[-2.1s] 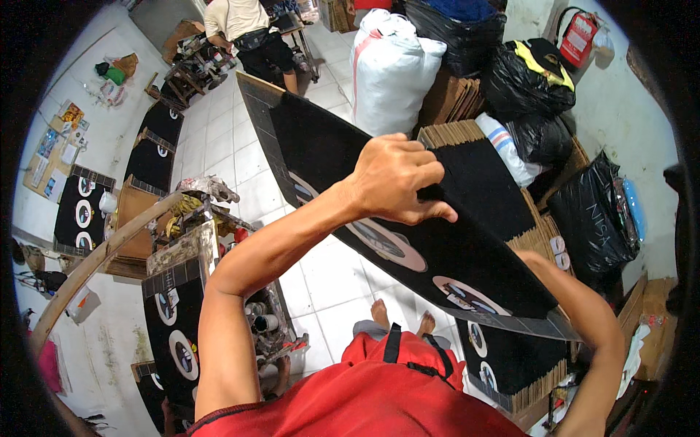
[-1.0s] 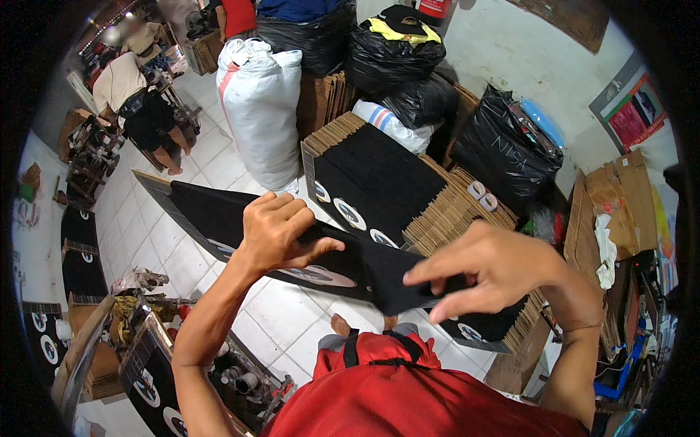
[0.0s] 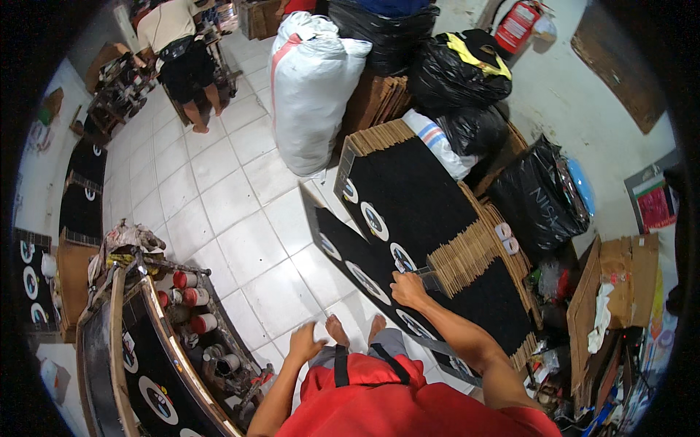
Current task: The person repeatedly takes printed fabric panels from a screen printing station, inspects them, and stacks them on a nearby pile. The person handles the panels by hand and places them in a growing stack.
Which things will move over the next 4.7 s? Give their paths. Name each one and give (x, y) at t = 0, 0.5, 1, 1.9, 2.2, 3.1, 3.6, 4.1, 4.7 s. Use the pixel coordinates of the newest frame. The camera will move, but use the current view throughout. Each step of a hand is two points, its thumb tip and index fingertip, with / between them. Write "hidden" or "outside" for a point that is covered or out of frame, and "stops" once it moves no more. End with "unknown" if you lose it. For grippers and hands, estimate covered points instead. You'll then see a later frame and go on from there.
black printed fabric panel on board: (372, 279) (382, 250) (371, 222) stops
left hand: (327, 342)/(315, 323) (305, 379)/(297, 381) (335, 395)/(333, 397) (326, 385)/(324, 386) (327, 380)/(324, 382) (177, 222)/(193, 193) (143, 251)/(163, 209) (154, 225)/(172, 199) (148, 235)/(162, 219)
right hand: (393, 285)/(398, 282) (402, 257)/(405, 253) (389, 228)/(393, 227) (392, 227)/(395, 224) (391, 225)/(394, 224) (343, 329)/(329, 295) (317, 388)/(308, 371) (313, 362)/(318, 354) (307, 251)/(304, 247)

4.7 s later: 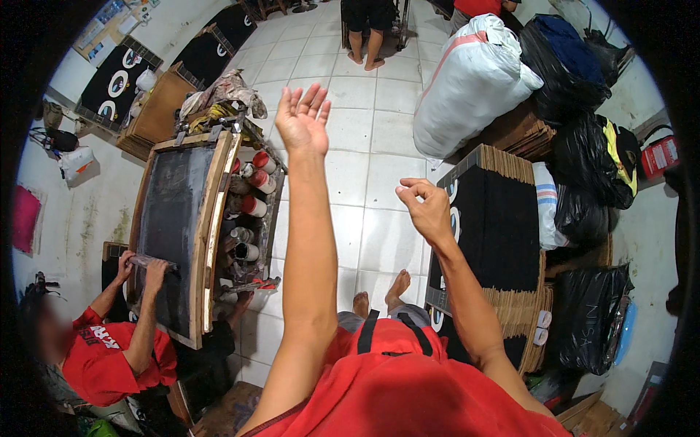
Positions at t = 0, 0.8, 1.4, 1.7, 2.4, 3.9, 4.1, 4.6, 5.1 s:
left hand: (285, 89)/(302, 89) (325, 347)/(325, 351) (296, 277)/(296, 279) (307, 335)/(306, 336) (319, 341)/(320, 342) (295, 306)/(295, 308) (300, 316)/(300, 320) (336, 321)/(335, 325) (338, 326)/(337, 330)
right hand: (403, 194)/(402, 190) (448, 319)/(452, 319) (413, 325)/(416, 321) (423, 368)/(425, 369) (436, 329)/(438, 328) unknown

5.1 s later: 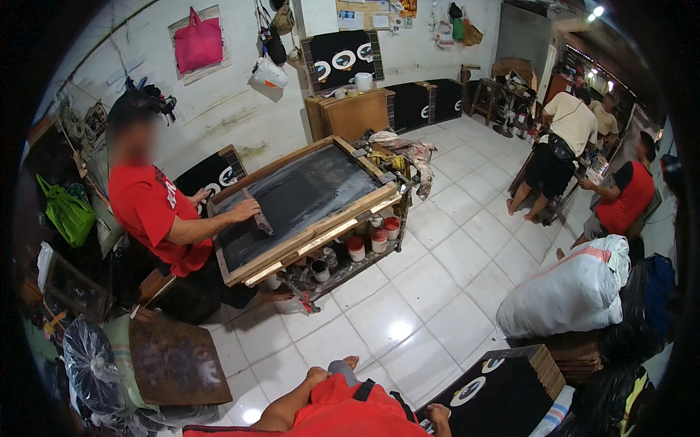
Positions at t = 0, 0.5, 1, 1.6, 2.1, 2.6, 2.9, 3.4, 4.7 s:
left hand: (330, 379)/(327, 381) (327, 381)/(323, 383) (326, 381)/(322, 383) (322, 381)/(318, 383) (312, 376)/(310, 380) (295, 340)/(293, 343) (291, 326)/(290, 329) (299, 330)/(298, 337) (317, 412)/(325, 417)
right hand: (429, 407)/(429, 405) (420, 410)/(419, 409) (420, 410)/(418, 409) (415, 407)/(414, 405) (413, 407)/(412, 405) (403, 374)/(402, 372) (391, 347)/(392, 345) (398, 366)/(400, 365) (378, 342)/(380, 341)

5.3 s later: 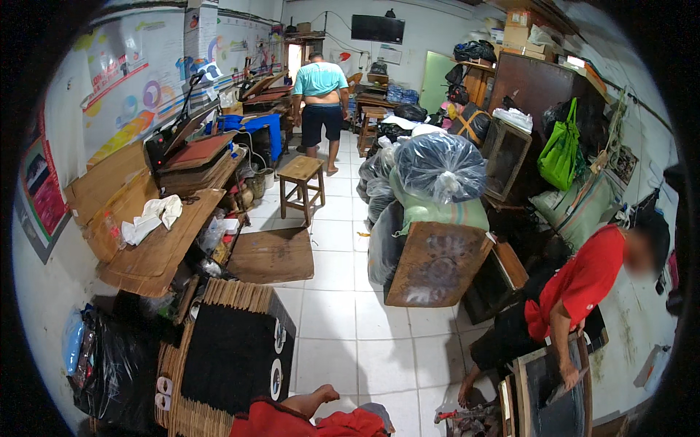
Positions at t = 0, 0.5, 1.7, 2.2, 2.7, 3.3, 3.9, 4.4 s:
black printed fabric panel on board: hidden (530, 430) (554, 426) outside outside outside outside (376, 414)
left hand: (340, 399)/(331, 401) (381, 390)/(377, 392) (532, 351)/(528, 350) (560, 411)/(565, 409) unknown
right hand: outside outside outside outside (350, 433)/outside (413, 390)/(409, 399) (379, 435)/(369, 433) (356, 403)/(356, 405)

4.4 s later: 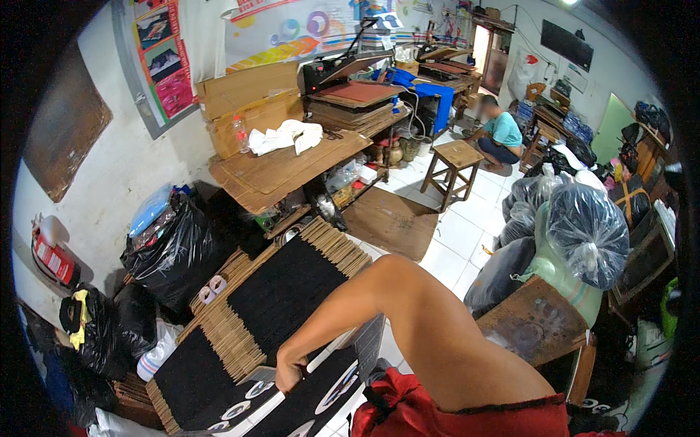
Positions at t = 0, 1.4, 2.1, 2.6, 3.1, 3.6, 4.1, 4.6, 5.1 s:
black printed fabric panel on board: (297, 417) (295, 395) (304, 393) (305, 400) (296, 400) (331, 364) (323, 348) stops
left hand: outside (240, 423)/outside (250, 403)/(221, 416) (272, 400)/(249, 414) (278, 421)/(243, 417) outside outside stops
right hand: (301, 398)/(301, 400) (253, 356)/(241, 351) (286, 379)/(274, 366) (296, 387)/(290, 385) (320, 381)/(317, 379) (345, 352)/(339, 351) (350, 332)/(344, 332) (335, 322)/(332, 322) (330, 321)/(329, 320)

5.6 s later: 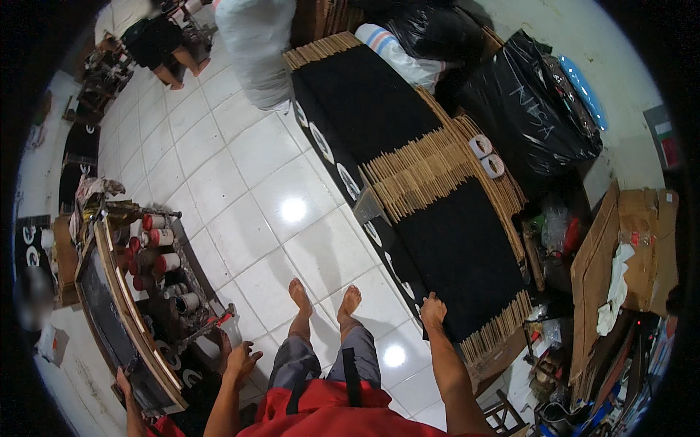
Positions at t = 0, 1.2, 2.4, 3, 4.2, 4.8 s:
left hand: (261, 355)/(250, 345) (221, 304)/(225, 307) (226, 315)/(233, 318) (228, 338)/(234, 343) (214, 346)/(220, 351) (203, 334)/(210, 339)
right hand: (424, 300)/(430, 297) (342, 243)/(346, 241) (281, 195)/(282, 198) (258, 210)/(266, 211) (273, 215)/(280, 222) (271, 215)/(281, 212)

